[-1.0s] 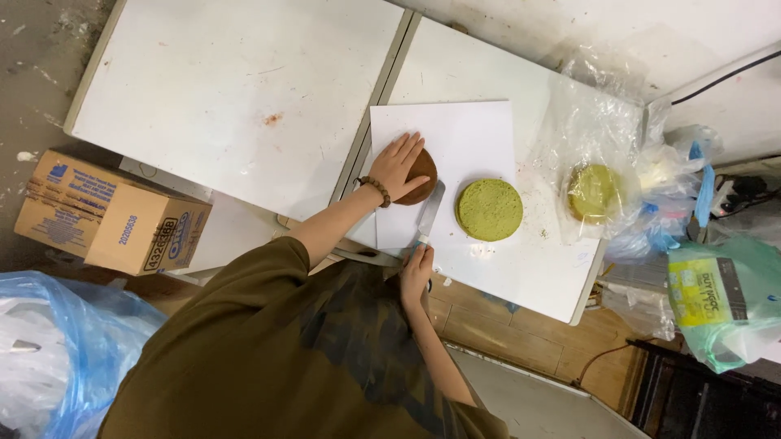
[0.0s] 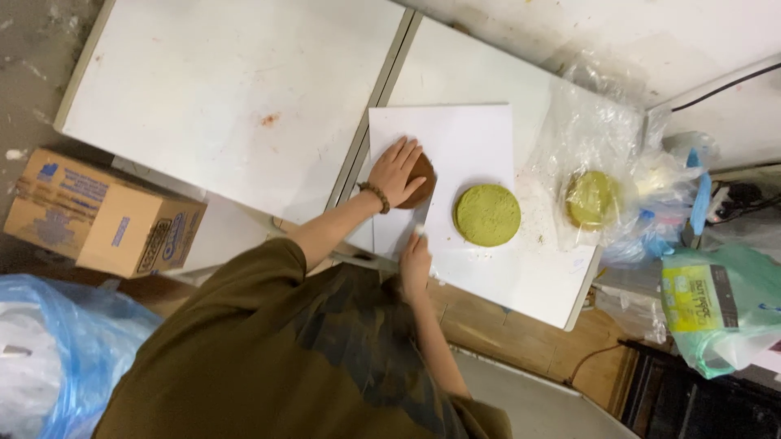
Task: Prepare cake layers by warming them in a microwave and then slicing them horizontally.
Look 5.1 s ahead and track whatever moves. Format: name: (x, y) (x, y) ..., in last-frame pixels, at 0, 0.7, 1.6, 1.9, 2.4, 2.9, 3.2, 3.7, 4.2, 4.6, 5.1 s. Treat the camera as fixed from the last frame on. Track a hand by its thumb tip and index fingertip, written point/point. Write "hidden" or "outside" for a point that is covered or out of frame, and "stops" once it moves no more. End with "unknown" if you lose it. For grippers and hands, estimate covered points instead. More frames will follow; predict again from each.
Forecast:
blue-handled knife: (420, 227) (395, 238) (409, 254) (399, 237) (424, 217) (429, 248) (406, 230) (416, 226) (411, 241) (399, 228) (390, 231)
round brown chocolate cake: (409, 180) (405, 181) (397, 193) (398, 194) (410, 179) (410, 188) (411, 187) (410, 182) (412, 183) (415, 177) (421, 179)
left hand: (422, 181)/(418, 150) (419, 177)/(415, 149) (407, 184)/(407, 163) (407, 182)/(407, 164) (394, 169)/(387, 156) (412, 181)/(410, 157) (409, 176)/(408, 155) (396, 187)/(383, 164) (420, 178)/(422, 153) (413, 162)/(416, 144) (406, 174)/(401, 147)
right hand: (413, 239)/(411, 248) (392, 240)/(387, 250) (407, 265)/(400, 270) (396, 242)/(389, 257) (427, 218)/(421, 232) (433, 256)/(425, 266) (406, 240)/(400, 254) (415, 231)/(407, 247) (409, 245)/(400, 258) (399, 229)/(389, 244) (394, 228)/(385, 242)

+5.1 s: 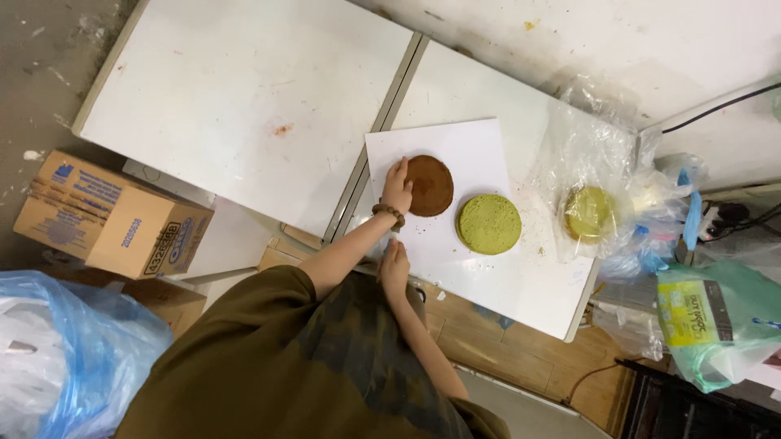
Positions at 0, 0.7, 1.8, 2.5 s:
blue-handled knife: (394, 235) (450, 294) (544, 243) (544, 248)
left hand: (409, 180)/(405, 153) (417, 148)/(415, 136) (437, 181)/(431, 151) (414, 189)/(440, 181)
right hand: (397, 233)/(387, 246) (452, 315)/(440, 327) (516, 276)/(548, 266) (446, 366)/(463, 354)

